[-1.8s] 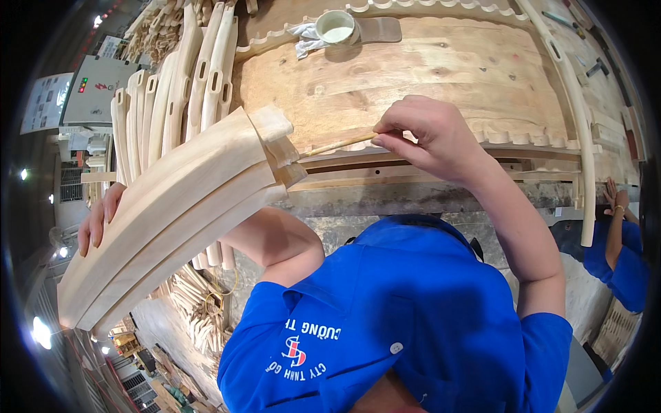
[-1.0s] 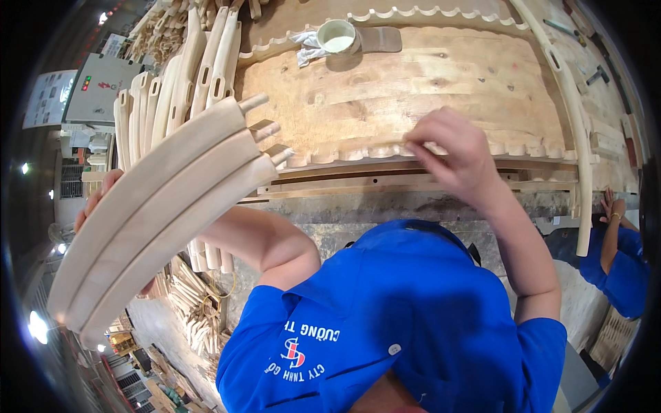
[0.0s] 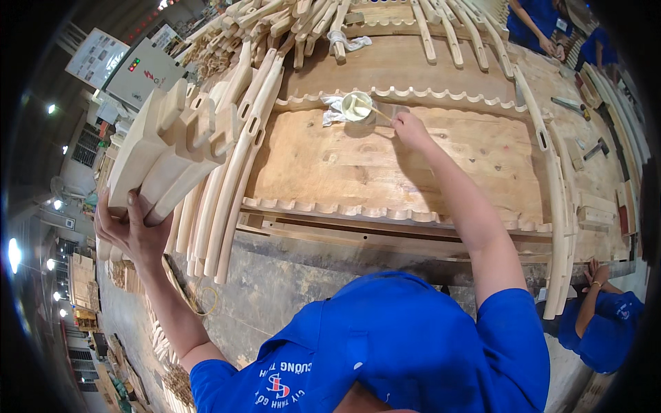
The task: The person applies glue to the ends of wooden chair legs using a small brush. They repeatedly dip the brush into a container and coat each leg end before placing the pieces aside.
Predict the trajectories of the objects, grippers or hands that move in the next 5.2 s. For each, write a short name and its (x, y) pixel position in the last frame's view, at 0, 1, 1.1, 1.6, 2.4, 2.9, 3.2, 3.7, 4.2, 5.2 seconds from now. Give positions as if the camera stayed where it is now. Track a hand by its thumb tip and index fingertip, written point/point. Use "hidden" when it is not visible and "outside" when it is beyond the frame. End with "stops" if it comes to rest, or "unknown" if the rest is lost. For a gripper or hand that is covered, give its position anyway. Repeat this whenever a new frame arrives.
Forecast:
bundle of three curved wooden slats: (160, 155) (163, 163) (161, 161) (166, 157) (167, 164) (170, 159) (173, 159) (173, 151) (177, 155) (275, 245)
thin wooden glue brush: (382, 115) (380, 114) (381, 109) (310, 74) (321, 89) (317, 90) (324, 103) (329, 96) (325, 117) (339, 161)
left hand: (161, 194)/(127, 186) (154, 191)/(152, 166) (158, 187)/(158, 162) (169, 182)/(170, 160) (171, 187)/(176, 165) (171, 183)/(176, 162) (171, 186)/(177, 160) (175, 183)/(176, 153) (172, 192)/(178, 153) (255, 263)/(277, 243)
right hand: (391, 123)/(392, 123) (394, 115)/(395, 114) (389, 114)/(388, 115) (348, 64)/(367, 74) (355, 81)/(375, 75) (347, 88)/(370, 88) (354, 97)/(376, 97) (358, 92)/(379, 93) (357, 110)/(379, 109) (360, 145)/(373, 145)

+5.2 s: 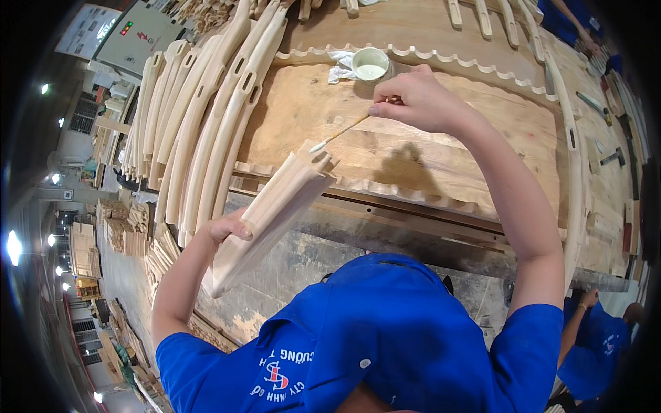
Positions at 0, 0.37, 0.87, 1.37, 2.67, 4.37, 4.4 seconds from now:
thin wooden glue brush: (348, 127) (330, 118) (339, 132) (332, 120) (333, 136) (342, 139) (344, 139)
right hand: (376, 110)/(391, 112) (353, 99)/(371, 95) (361, 112)/(376, 106) (352, 106)/(367, 102) (350, 120)/(360, 112) (359, 129)/(369, 121) (361, 130)/(371, 122)

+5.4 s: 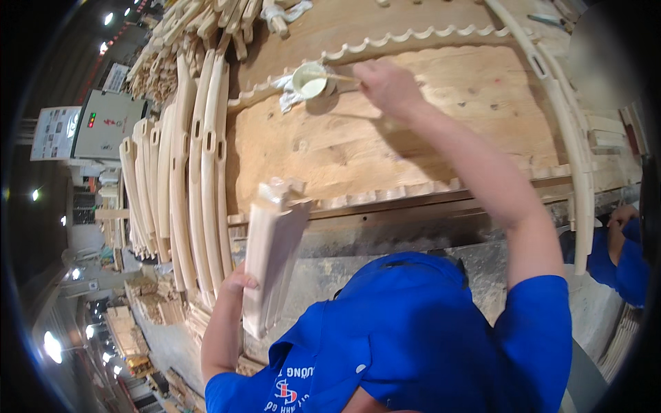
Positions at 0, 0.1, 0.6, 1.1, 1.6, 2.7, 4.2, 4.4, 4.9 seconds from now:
bundle of three curved wooden slats: hidden hidden (167, 149) hidden (606, 139) hidden (588, 145) stops
thin wooden glue brush: (341, 77) (341, 78) (359, 94) (359, 94) (359, 94) (359, 94) (353, 84) (334, 78) (320, 86)
curved slotted wooden chair leg: hidden hidden hidden hidden hidden hidden (118, 181) (90, 206) (246, 174)
right hand: (360, 85)/(360, 78) (354, 86)/(358, 76) (180, 250)/(177, 87) unknown

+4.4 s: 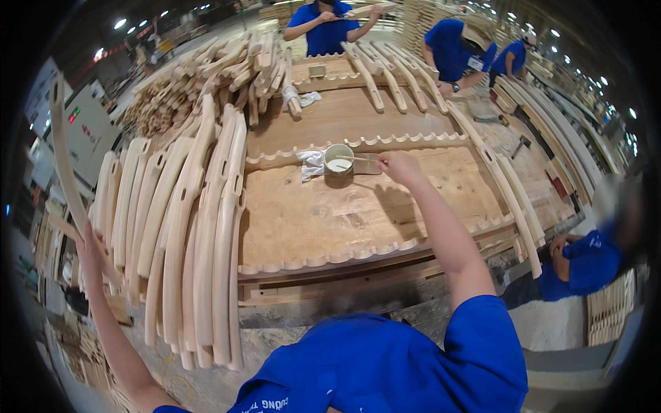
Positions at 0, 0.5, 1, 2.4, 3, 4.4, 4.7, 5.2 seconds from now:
thin wooden glue brush: (364, 159) (354, 162) (359, 165) (364, 183) (363, 194) (369, 196) (358, 194) (338, 190)
curved slotted wooden chair leg: (68, 186) (284, 220) (322, 259) (342, 256) (341, 260) (342, 257) (343, 261) (349, 258)
left hand: (94, 219)/(98, 222) (305, 310)/(289, 291) (346, 326)/(335, 313) (360, 312)/(353, 307) stops
right hand: (382, 165)/(384, 165) (362, 150)/(361, 149) (364, 171)/(364, 177) (386, 180)/(391, 181) (385, 187)/(393, 187) (393, 188)/(401, 188) (357, 179)/(360, 180) (358, 172)/(362, 174)

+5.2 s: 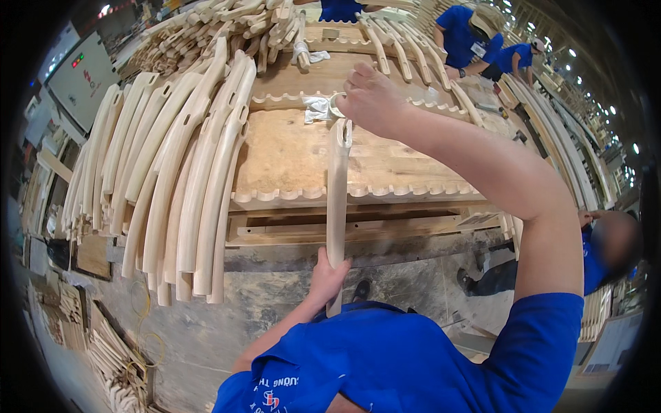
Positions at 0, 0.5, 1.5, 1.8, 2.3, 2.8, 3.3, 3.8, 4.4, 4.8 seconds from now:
thin wooden glue brush: (341, 116) (345, 117) (363, 150) (358, 125) (368, 148) (511, 224) (548, 275) (533, 239) (423, 169) (372, 151)
curved slotted wooden chair leg: (337, 201) (333, 204) (329, 206) (330, 204) (331, 203) (491, 156) (499, 147) (515, 152) (515, 152) hidden
left hand: (349, 261)/(334, 253) (348, 259)/(336, 257) (339, 261)/(333, 253) (340, 260)/(335, 250) (342, 257)/(334, 244) (476, 189)/(468, 147) (504, 154)/(495, 134) (483, 144)/(488, 127) (143, 197)/(125, 191) (148, 166)/(132, 166)
right hand: (359, 109)/(363, 110) (366, 102)/(365, 103) (386, 151)/(390, 153) (377, 131)/(382, 132) (395, 154)/(396, 156) (507, 243)/(501, 242) (540, 287)/(536, 286) (531, 248)/(527, 246) (444, 186)/(439, 188) (393, 160)/(396, 163)

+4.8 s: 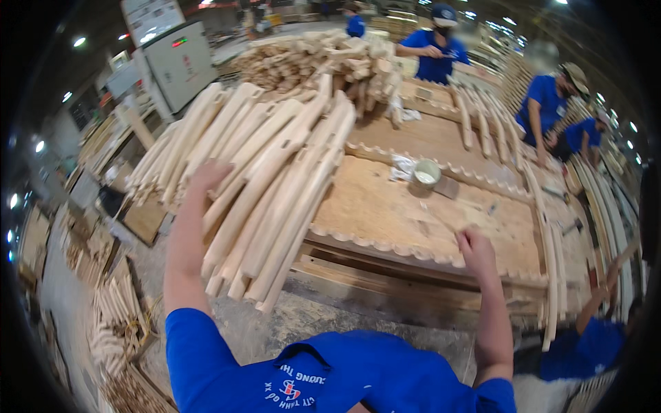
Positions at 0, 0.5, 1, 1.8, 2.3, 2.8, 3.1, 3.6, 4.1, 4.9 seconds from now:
thin wooden glue brush: (442, 221) (429, 176) (425, 181) (432, 183) (440, 178) (433, 185) (429, 182) (433, 182) (430, 199) (432, 186)
curved slotted wooden chair leg: (236, 142) (220, 112) (322, 222) (389, 247) (391, 249) stops
left hand: (233, 169)/(215, 162) (198, 158)/(178, 145) (342, 278)/(329, 266) (393, 295)/(384, 290) (396, 298)/(382, 284) (396, 299)/(383, 287) (395, 299)/(382, 286) (394, 297)/(380, 284) stops
right hand: (458, 234)/(459, 237) (439, 168)/(438, 165) (432, 192)/(433, 193) (433, 192)/(433, 193) (448, 188)/(444, 192) (451, 188)/(453, 195) (445, 189)/(450, 192) (447, 189)/(453, 193) (448, 203)/(454, 206) (449, 182)/(451, 178)

